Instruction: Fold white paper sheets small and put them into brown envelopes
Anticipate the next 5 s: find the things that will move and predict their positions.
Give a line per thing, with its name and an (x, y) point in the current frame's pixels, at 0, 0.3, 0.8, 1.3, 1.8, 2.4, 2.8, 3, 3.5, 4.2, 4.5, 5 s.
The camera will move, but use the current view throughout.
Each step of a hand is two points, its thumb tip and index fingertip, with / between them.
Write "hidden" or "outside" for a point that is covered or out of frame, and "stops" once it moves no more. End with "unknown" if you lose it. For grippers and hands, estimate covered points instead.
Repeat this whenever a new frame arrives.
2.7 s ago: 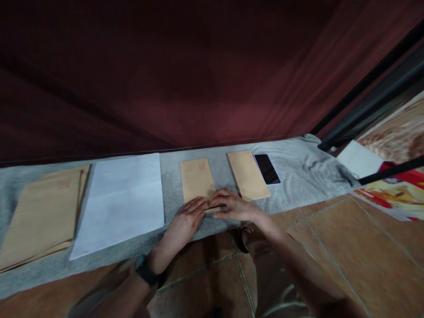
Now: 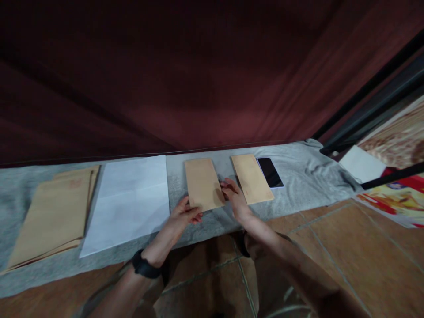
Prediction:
left hand: (205, 208)/(200, 203) (206, 212)/(198, 206) (192, 207)/(187, 217) (203, 184)/(202, 172) (209, 175)/(210, 165) (215, 200)/(217, 187) (221, 224)/(222, 208) (224, 230)/(222, 211) (227, 236)/(218, 210) (224, 235)/(213, 207) (221, 234)/(209, 208) (221, 236)/(210, 212)

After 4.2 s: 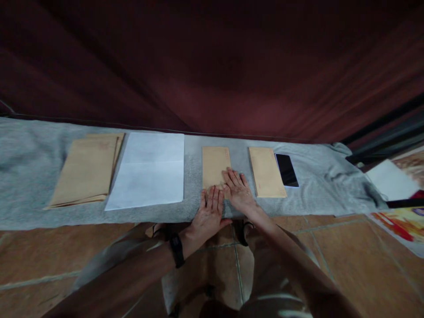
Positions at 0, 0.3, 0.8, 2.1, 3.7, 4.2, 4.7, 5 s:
brown envelope: (216, 170) (216, 170) (216, 170) (216, 170) (215, 169) (205, 158) (217, 167) (217, 168)
left hand: (230, 220)/(224, 192) (227, 218)/(219, 192) (227, 220)/(220, 196) (221, 217)/(225, 197) (216, 199)/(221, 189) (214, 177)/(214, 175) (227, 196)/(224, 210) (212, 188)/(215, 180)
right hand: (225, 186)/(223, 173) (228, 184)/(228, 171) (214, 189)/(207, 180) (215, 158)/(224, 150) unknown

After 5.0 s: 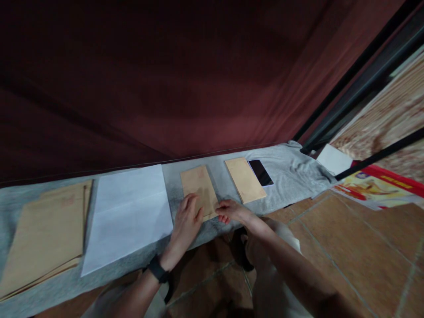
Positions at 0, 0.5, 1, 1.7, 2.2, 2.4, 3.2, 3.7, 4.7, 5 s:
left hand: (201, 209)/(202, 201) (198, 211)/(198, 197) (223, 228)/(214, 205) (204, 218)/(204, 202) (196, 210)/(195, 195) (195, 205)/(192, 191) (204, 183)/(207, 174) (206, 206)/(202, 192) (203, 214)/(198, 198) (203, 214)/(195, 199)
right hand: (215, 213)/(217, 217) (216, 210)/(220, 210) (219, 208)/(220, 203) (205, 207)/(201, 196) (200, 204)/(200, 190) (201, 203)/(201, 189) (199, 203)/(203, 190) (202, 205)/(201, 191) (214, 197)/(215, 186) (215, 196)/(215, 188)

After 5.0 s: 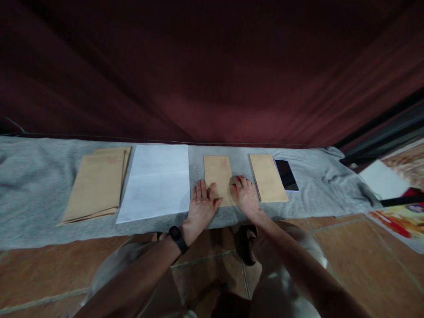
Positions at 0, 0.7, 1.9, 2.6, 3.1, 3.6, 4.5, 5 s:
brown envelope: (219, 180) (221, 179) (225, 174) (226, 171) (224, 175) stops
left hand: (218, 200)/(214, 184) (218, 199)/(214, 186) (218, 195)/(211, 190) (220, 196)/(211, 194) unknown
right hand: (233, 187)/(234, 178) (231, 188)/(233, 188) (230, 195)/(226, 187) (230, 196)/(230, 196) (233, 191)/(238, 197) (215, 190)/(217, 177) (215, 189)/(218, 176) (217, 188)/(221, 176)

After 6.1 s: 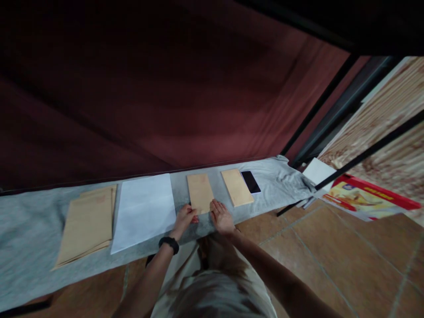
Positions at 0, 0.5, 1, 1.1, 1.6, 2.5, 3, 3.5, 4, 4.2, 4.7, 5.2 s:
brown envelope: (201, 193) (207, 191) (212, 193) (214, 190) (237, 185) (244, 181) (238, 185) stops
brown envelope: (86, 227) (86, 227) (86, 227) (86, 227) (86, 227) (86, 227) (86, 227) (86, 227) (86, 227) (86, 227) (73, 230) (57, 233)
left hand: (202, 209)/(195, 211) (207, 212)/(202, 216) (214, 211)/(208, 215) (217, 208)/(210, 212) (239, 199)/(233, 201) (246, 195)/(240, 199) (239, 197)/(235, 197) (234, 200)/(231, 198) (164, 227)/(156, 216) (111, 231)/(75, 234) unknown
right hand: (212, 213)/(210, 203) (228, 204)/(226, 198) (234, 205)/(237, 197) (234, 204)/(237, 197) (250, 205)/(246, 196) unknown

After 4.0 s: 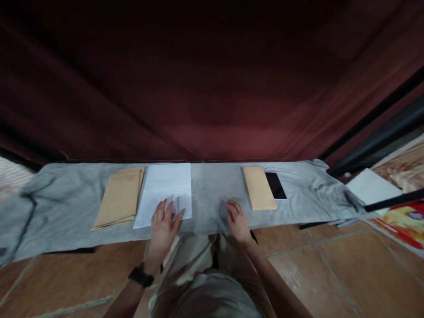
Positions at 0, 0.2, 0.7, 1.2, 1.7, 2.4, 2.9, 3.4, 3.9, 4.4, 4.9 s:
brown envelope: (119, 198) (119, 198) (108, 199) (95, 201) (210, 204) (119, 186) (113, 200) stops
white paper sheet: (166, 193) (166, 193) (166, 193) (166, 193) (166, 193) (166, 193) (166, 193) (166, 193) (165, 195) (195, 201) (212, 199)
left hand: (179, 214)/(173, 203) (135, 208)/(108, 204) unknown
right hand: (229, 212)/(224, 206) (222, 211)/(218, 203) (223, 212)/(219, 204) (223, 212)/(219, 204) (226, 211)/(226, 206) (184, 220)/(184, 204) (185, 219)/(184, 216) (189, 214)/(189, 216) (191, 212)/(189, 214) (222, 228)/(217, 227) (237, 221)/(228, 215)

